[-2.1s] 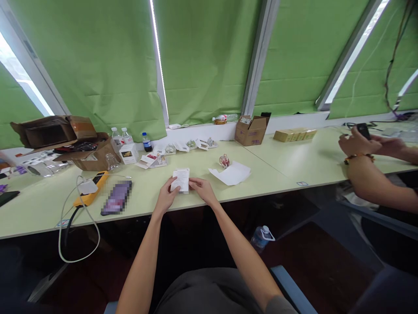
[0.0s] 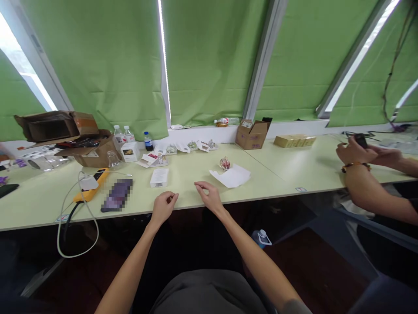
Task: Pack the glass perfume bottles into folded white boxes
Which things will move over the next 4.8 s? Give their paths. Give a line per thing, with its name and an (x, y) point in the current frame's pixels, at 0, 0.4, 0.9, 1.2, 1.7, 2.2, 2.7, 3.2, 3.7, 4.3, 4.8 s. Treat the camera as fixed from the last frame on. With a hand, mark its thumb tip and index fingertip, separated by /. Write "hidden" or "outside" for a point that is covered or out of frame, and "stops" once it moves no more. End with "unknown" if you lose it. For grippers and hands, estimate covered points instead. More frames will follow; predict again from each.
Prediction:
white foldable cardboard insert: (231, 176) (230, 175) (230, 176) (219, 179) (203, 181) (193, 185) (186, 184) (185, 181) (181, 184) (180, 182) (184, 179)
left hand: (177, 196)/(176, 202) (150, 188)/(147, 183) (138, 190)/(130, 190) (150, 189)/(144, 185) (174, 196)/(171, 190) (185, 203)/(185, 192) (177, 195)/(174, 187) (174, 191)/(158, 178) (178, 193)/(177, 192) (174, 191)/(173, 188) (170, 191)/(170, 190)
right hand: (198, 186)/(194, 184) (223, 179)/(224, 174) (219, 186)/(221, 187) (207, 192)/(210, 189) (194, 199)/(196, 193) (187, 206)/(187, 195) (196, 195)/(194, 192) (204, 187)/(202, 183) (199, 189)/(199, 193) (203, 186)/(201, 190) (207, 184)/(205, 188)

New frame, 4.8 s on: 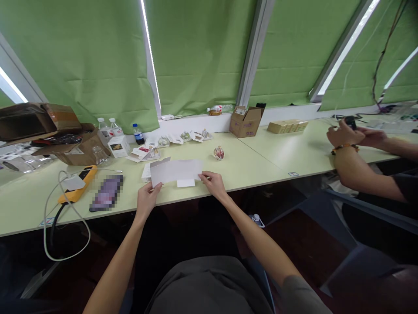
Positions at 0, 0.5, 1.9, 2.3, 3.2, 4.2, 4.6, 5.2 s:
white foldable cardboard insert: (176, 172) (177, 172) (177, 175) (177, 175) (178, 172) (180, 175) (180, 176) (183, 178)
left hand: (162, 184)/(162, 183) (161, 186)/(162, 183) (161, 188)/(161, 190) (161, 188)/(161, 189) (162, 186)/(164, 185) (167, 186)/(167, 183) (168, 190)/(169, 183) (176, 195)/(177, 184)
right hand: (200, 175)/(199, 179) (200, 176)/(198, 178) (200, 177)/(201, 184) (201, 178)/(201, 183) (200, 177)/(199, 182) (199, 179)/(197, 178) (197, 182)/(196, 177) (195, 182)/(194, 176)

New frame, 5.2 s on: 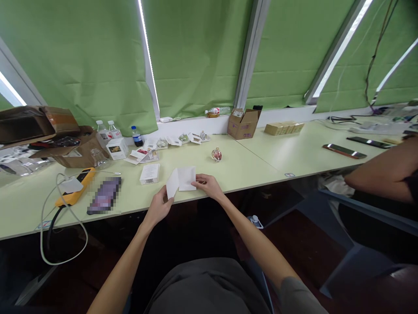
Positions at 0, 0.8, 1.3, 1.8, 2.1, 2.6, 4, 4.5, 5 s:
left hand: (173, 197)/(175, 186) (180, 198)/(179, 184) (183, 200)/(178, 183) (180, 196)/(180, 190) (177, 194)/(174, 181) stops
right hand: (193, 184)/(192, 178) (192, 185)/(191, 178) (192, 185)/(191, 178) (191, 187)/(188, 180) (188, 189)/(185, 183) (187, 191)/(184, 183) (187, 191)/(184, 184) (187, 190)/(184, 181) (189, 186)/(185, 170)

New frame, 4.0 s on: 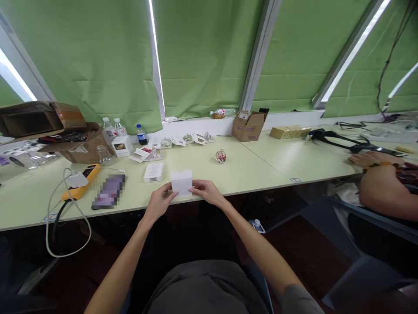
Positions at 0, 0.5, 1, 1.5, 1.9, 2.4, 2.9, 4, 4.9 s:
white printed perfume box: (153, 172) (153, 172) (153, 172) (153, 172) (153, 172) (153, 172) (153, 172) (168, 164) (189, 172)
white foldable cardboard insert: (182, 183) (183, 183) (185, 185) (185, 186) (185, 186) (180, 185) (192, 178) (202, 167) (202, 167)
left hand: (177, 192)/(177, 184) (177, 193)/(177, 185) (179, 194)/(179, 185) (179, 193)/(171, 174) (179, 192)/(176, 177) (175, 189)/(171, 175) (170, 187)/(169, 181) (171, 172)/(160, 161) (184, 180)/(178, 170)
right hand: (192, 191)/(188, 184) (192, 190)/(188, 181) (194, 186)/(191, 170) (194, 186)/(187, 175) (192, 187)/(187, 175) (191, 187)/(189, 176) (199, 180)/(198, 175) (206, 178)/(204, 176) (192, 183)/(191, 177)

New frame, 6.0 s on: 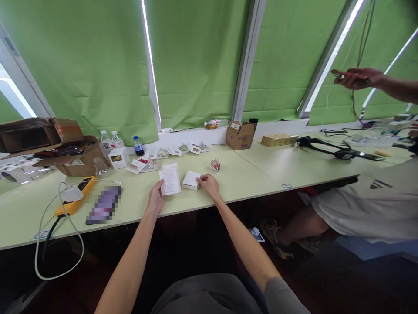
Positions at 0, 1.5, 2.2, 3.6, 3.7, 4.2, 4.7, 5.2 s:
white printed perfume box: (170, 180) (177, 180) (173, 184) (179, 186) stops
white foldable cardboard insert: (191, 180) (189, 174) (191, 171) (172, 161) (172, 161) (175, 161) (179, 161) (179, 161)
left hand: (165, 180)/(167, 178) (171, 179)/(173, 178) (171, 185)/(170, 170) (176, 184)/(171, 175) (176, 184)/(170, 176) (176, 185)/(171, 176) (176, 185)/(169, 174) (176, 184)/(168, 170)
right hand: (198, 179)/(202, 180) (189, 180)/(191, 181) (193, 175)/(195, 177) (175, 166)/(177, 162) (176, 166)/(178, 163) (179, 166)/(180, 164) (184, 166)/(183, 163) (184, 167)/(184, 165)

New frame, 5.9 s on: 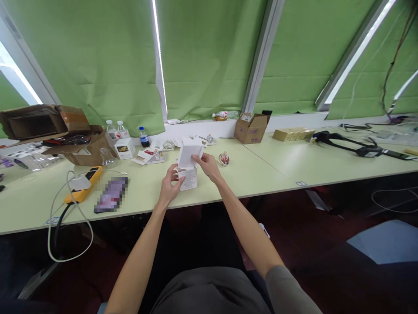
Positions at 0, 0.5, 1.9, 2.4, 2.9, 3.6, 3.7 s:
right hand: (194, 157)/(192, 159) (193, 157)/(190, 158) (188, 160)/(188, 157) (189, 158)/(188, 156) (192, 153)/(190, 152) stops

